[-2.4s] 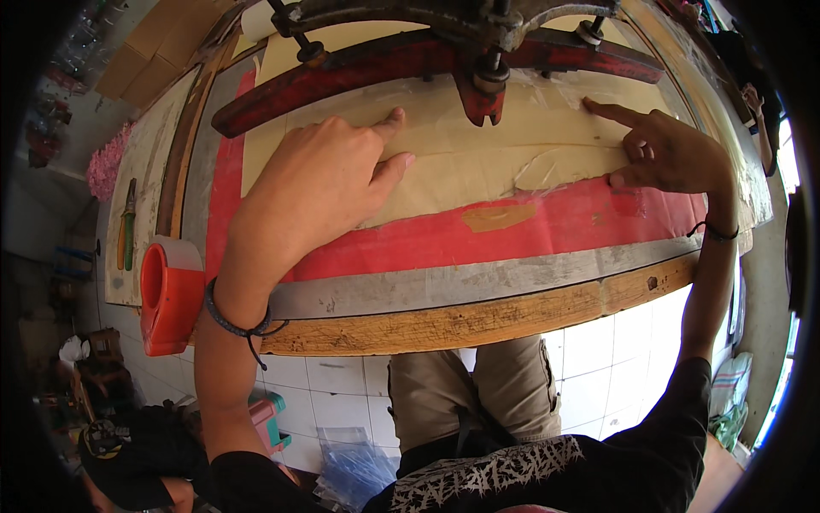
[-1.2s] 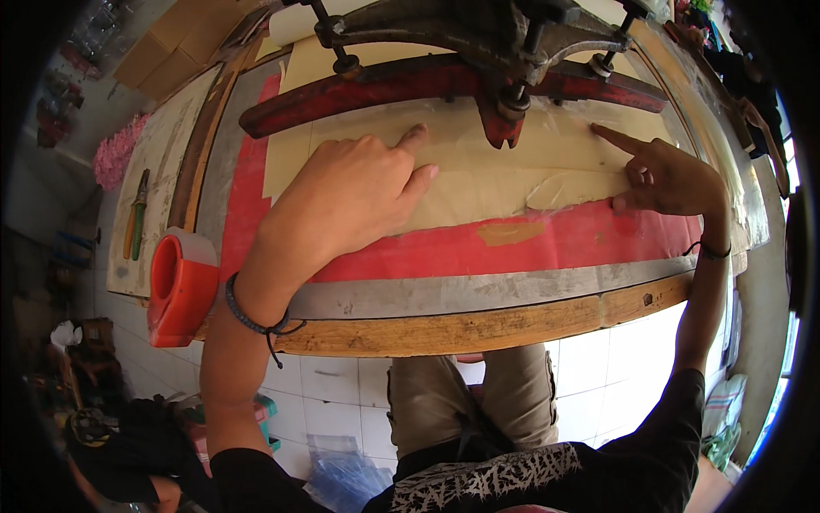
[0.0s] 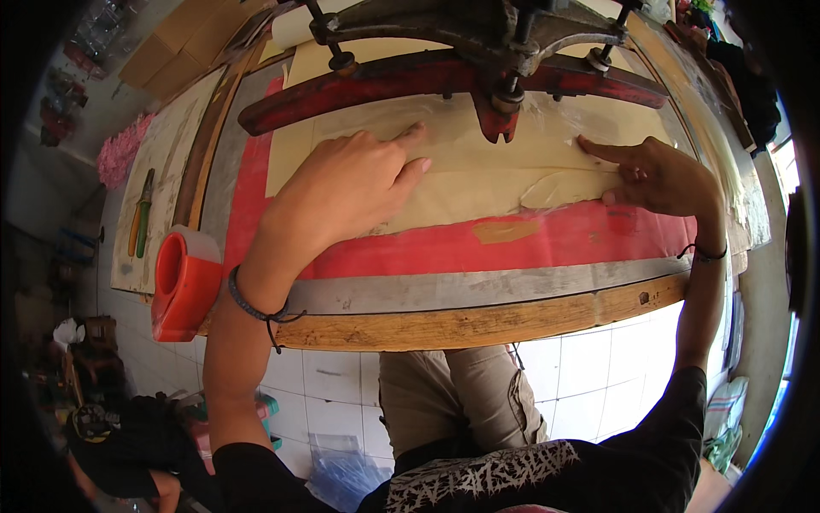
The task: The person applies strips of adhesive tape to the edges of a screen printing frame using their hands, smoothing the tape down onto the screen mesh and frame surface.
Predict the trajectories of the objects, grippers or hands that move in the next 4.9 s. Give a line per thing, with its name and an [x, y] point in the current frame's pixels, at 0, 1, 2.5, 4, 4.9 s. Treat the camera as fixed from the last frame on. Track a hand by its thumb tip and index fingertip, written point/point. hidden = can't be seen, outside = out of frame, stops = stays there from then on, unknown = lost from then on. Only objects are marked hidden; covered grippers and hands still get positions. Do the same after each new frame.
clear plastic sheet: [500, 139] [502, 162] [499, 207] [495, 219] [491, 219]
left hand: [419, 163]/[410, 136] [436, 190]/[416, 134] [436, 238]/[425, 200] [392, 219]/[377, 197] [444, 214]/[428, 206]
right hand: [608, 200]/[583, 138] [603, 172]/[593, 146] [577, 191]/[584, 176] [581, 194]/[566, 176] [582, 198]/[578, 190]

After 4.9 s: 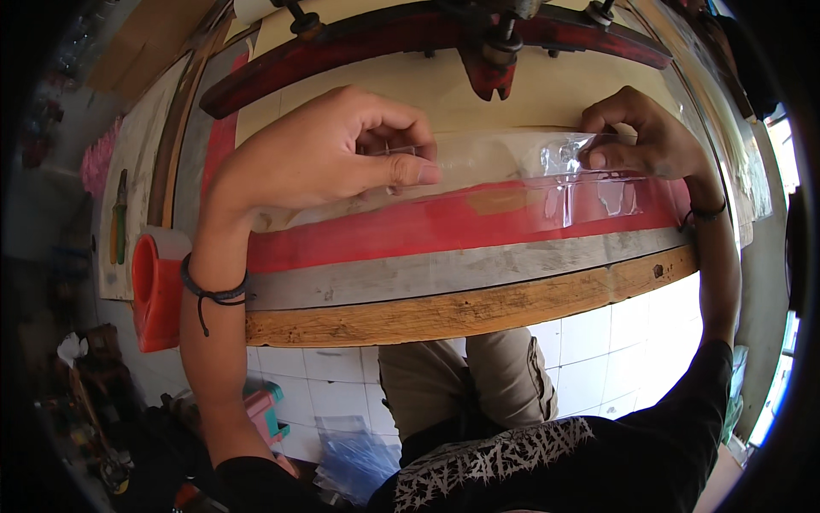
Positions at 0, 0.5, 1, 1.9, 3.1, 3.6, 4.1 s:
clear plastic sheet: [487, 186] [477, 177] [469, 184] [475, 180] [479, 174] [472, 153] [470, 152]
left hand: [431, 183]/[412, 175] [384, 166]/[356, 167] [386, 179]/[358, 173] [405, 176]/[383, 187] [428, 168]/[403, 176] [414, 168]/[407, 166] [416, 172]/[410, 169]
right hand: [587, 160]/[581, 152] [585, 131]/[591, 148] [585, 164]/[578, 149] [578, 158]/[576, 156] [568, 157]/[567, 154] [559, 135]/[564, 136] [562, 134]/[599, 133]

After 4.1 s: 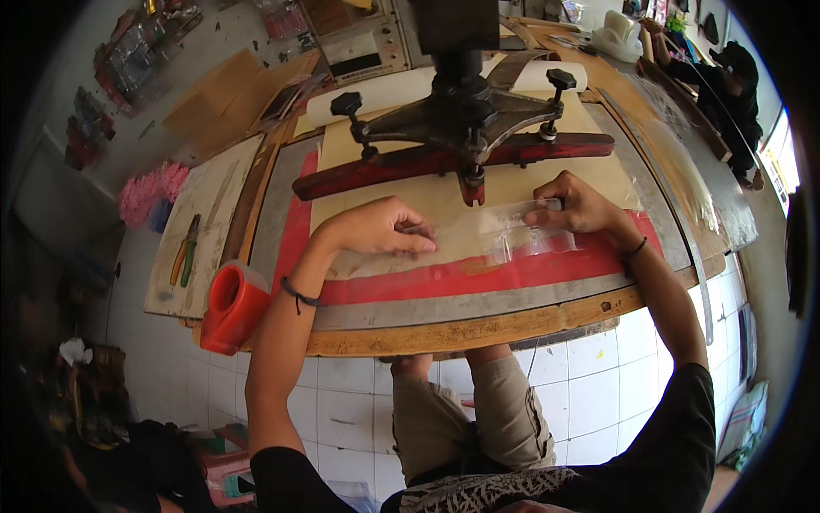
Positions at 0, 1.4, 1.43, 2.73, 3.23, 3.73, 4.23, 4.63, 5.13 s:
clear plastic sheet: [468, 240] [464, 236] [465, 236] [464, 233] [469, 227] [460, 212] [463, 209] [456, 229] [472, 214]
left hand: [432, 252]/[429, 251] [409, 231]/[408, 240] [410, 231]/[407, 240] [384, 246]/[380, 237] [407, 229]/[394, 230] [375, 222]/[352, 226] [379, 225]/[350, 229] [369, 227]/[347, 214] [430, 264]/[410, 208]
right hand: [530, 222]/[559, 218] [537, 212]/[548, 210] [538, 211]/[549, 209] [547, 207]/[555, 207] [545, 196]/[556, 205] [548, 186]/[557, 182] [553, 183]/[560, 178] [552, 210]/[550, 201] [548, 197]/[548, 190]

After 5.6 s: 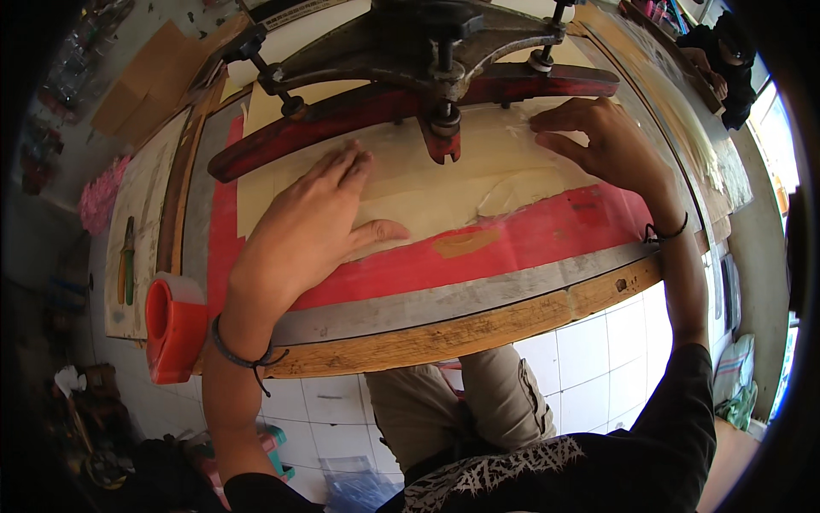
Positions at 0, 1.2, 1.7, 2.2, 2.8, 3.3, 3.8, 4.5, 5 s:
left hand: [396, 231]/[361, 154] [395, 220]/[352, 152] [388, 219]/[347, 156] [384, 216]/[338, 157] [382, 219]/[342, 161] stops
right hand: [544, 138]/[543, 129] [565, 124]/[554, 117] [566, 126]/[555, 116] [563, 127]/[552, 118] [562, 126]/[550, 116] [567, 125]/[554, 115] [564, 125]/[551, 116] [567, 132]/[554, 119] [565, 139]/[552, 127]

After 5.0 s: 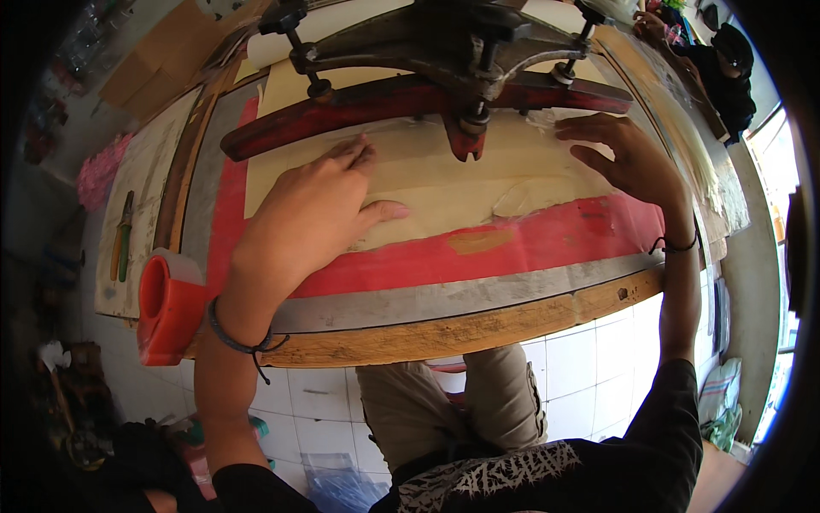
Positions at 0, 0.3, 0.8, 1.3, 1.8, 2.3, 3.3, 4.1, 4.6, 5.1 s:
left hand: [398, 209]/[362, 149] [407, 220]/[386, 174] [436, 246]/[400, 221] [435, 273]/[387, 256] [399, 217]/[369, 166] [409, 222]/[375, 157] stops
right hand: [577, 150]/[565, 136] [576, 166]/[575, 164] [474, 380]/[490, 358] [433, 389]/[441, 382] [433, 391]/[440, 383] [436, 388]/[444, 382] [430, 389]/[441, 382] stops

